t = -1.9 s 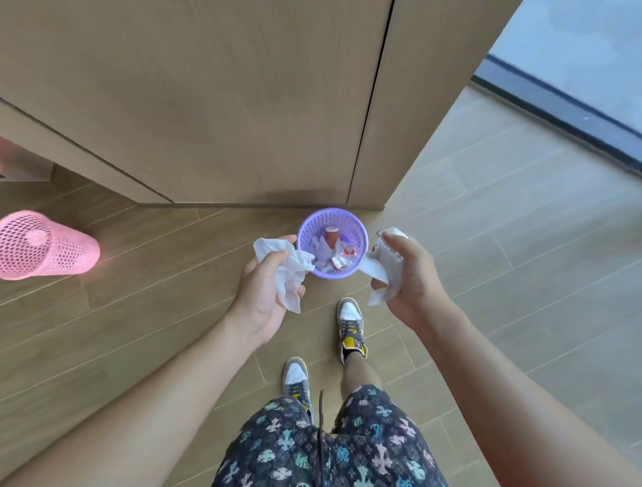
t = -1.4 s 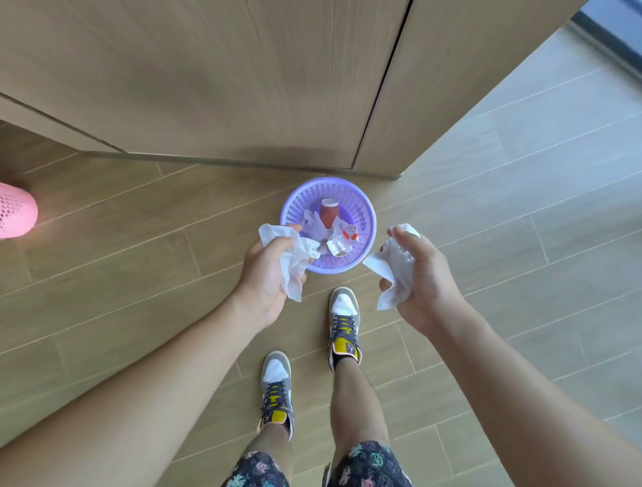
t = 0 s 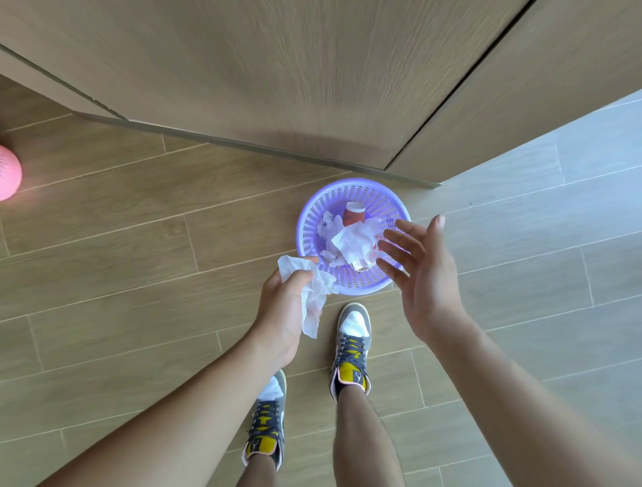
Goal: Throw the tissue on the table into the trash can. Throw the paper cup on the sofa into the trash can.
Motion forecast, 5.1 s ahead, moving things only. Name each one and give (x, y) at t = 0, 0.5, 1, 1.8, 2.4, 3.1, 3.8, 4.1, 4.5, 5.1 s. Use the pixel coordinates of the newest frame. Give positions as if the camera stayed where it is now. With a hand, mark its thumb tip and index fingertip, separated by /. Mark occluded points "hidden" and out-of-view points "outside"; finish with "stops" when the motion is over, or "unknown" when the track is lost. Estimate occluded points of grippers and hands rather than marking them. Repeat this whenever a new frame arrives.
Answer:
crumpled white tissue: (312, 288) (335, 243) (341, 236) (341, 236) (341, 236) hidden hidden hidden hidden hidden
left hand: (315, 275)/(322, 264) (337, 234)/(340, 232) (324, 233)/(324, 222) unknown
right hand: (436, 220)/(394, 225) (471, 228)/(423, 235) (463, 219)/(421, 227) unknown

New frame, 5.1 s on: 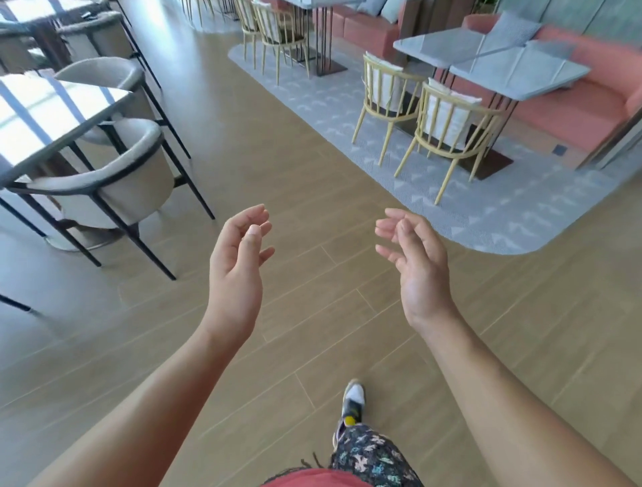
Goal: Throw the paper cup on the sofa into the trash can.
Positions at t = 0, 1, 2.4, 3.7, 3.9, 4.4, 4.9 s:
left hand: (250, 229)/(265, 211) (260, 46)/(263, 42) outside outside outside outside outside
right hand: (402, 222)/(384, 214) (320, 37)/(315, 43) outside outside outside outside outside

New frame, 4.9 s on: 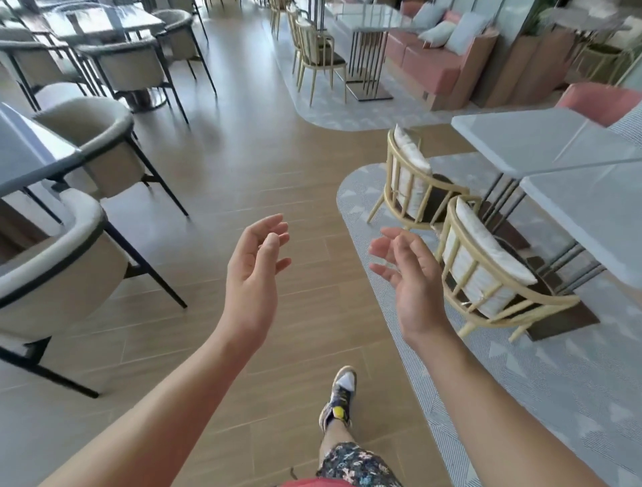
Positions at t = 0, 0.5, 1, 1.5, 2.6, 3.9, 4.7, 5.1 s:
left hand: (272, 237)/(283, 219) (319, 95)/(324, 90) (320, 52)/(325, 48) (324, 13)/(328, 12) outside outside outside outside
right hand: (397, 236)/(381, 233) (393, 93)/(381, 100) (376, 51)/(369, 58) (369, 17)/(364, 22) outside/(389, 2) outside outside outside

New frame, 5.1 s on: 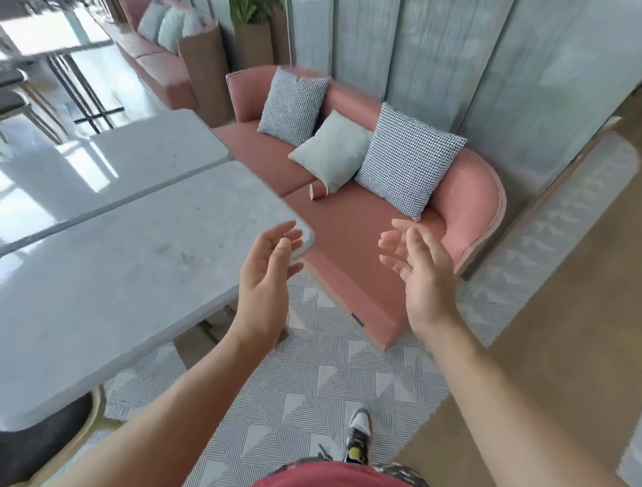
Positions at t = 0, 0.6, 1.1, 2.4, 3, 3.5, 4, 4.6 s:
red paper cup: (318, 190) (318, 190) (318, 190) (316, 198) (302, 139) (274, 115) (202, 152) (80, 433)
left hand: (285, 240)/(297, 225) (275, 130)/(282, 122) (270, 94)/(277, 90) (282, 144)/(284, 143) (267, 118)/(269, 118) (240, 102)/(243, 98) (172, 157)/(165, 162) outside
right hand: (411, 227)/(391, 224) (353, 115)/(341, 119) (327, 84)/(320, 89) (320, 200)/(314, 191) (294, 137)/(298, 134) (267, 114)/(269, 111) (195, 146)/(187, 154) (55, 465)/(35, 466)

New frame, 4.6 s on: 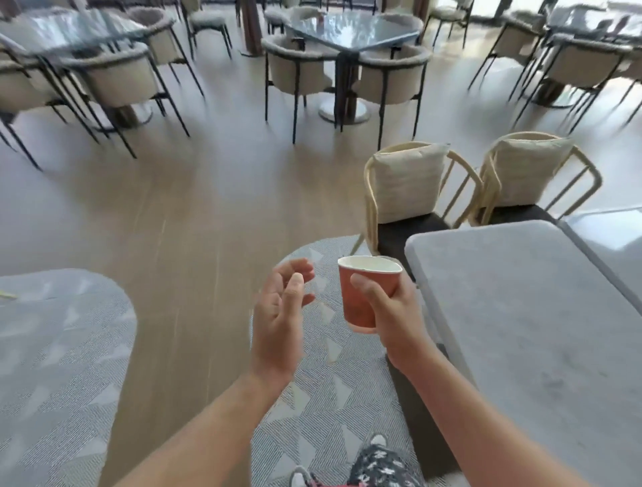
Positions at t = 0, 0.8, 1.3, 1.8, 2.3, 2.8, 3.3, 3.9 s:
red paper cup: (368, 292) (136, 138) (15, 111) outside outside outside outside outside
left hand: (300, 275)/(311, 263) (65, 139)/(75, 135) outside outside outside outside outside outside
right hand: (352, 281)/(360, 269) (113, 124)/(120, 126) outside outside outside outside outside outside

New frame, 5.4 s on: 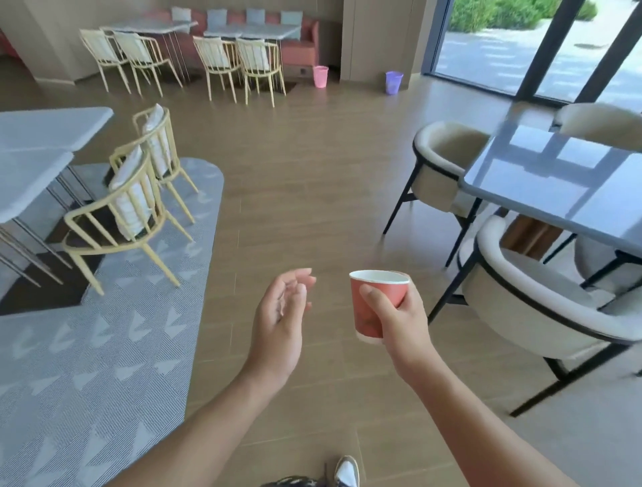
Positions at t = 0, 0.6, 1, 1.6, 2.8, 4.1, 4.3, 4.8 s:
red paper cup: (378, 304) (350, 154) (349, 106) (379, 63) (406, 40) (418, 12) (418, 14) (425, 7)
left hand: (300, 284)/(312, 274) (309, 141)/(315, 140) (316, 96)/(322, 97) (357, 54)/(361, 55) (388, 31)/(391, 31) (404, 10)/(406, 10) (405, 9)/(406, 11) (413, 5)/(414, 6)
right hand: (365, 291)/(372, 282) (342, 144)/(349, 147) (342, 98)/(349, 102) (374, 56)/(379, 62) (402, 35)/(406, 39) (416, 8)/(418, 12) (415, 10)/(418, 14) (423, 5)/(424, 7)

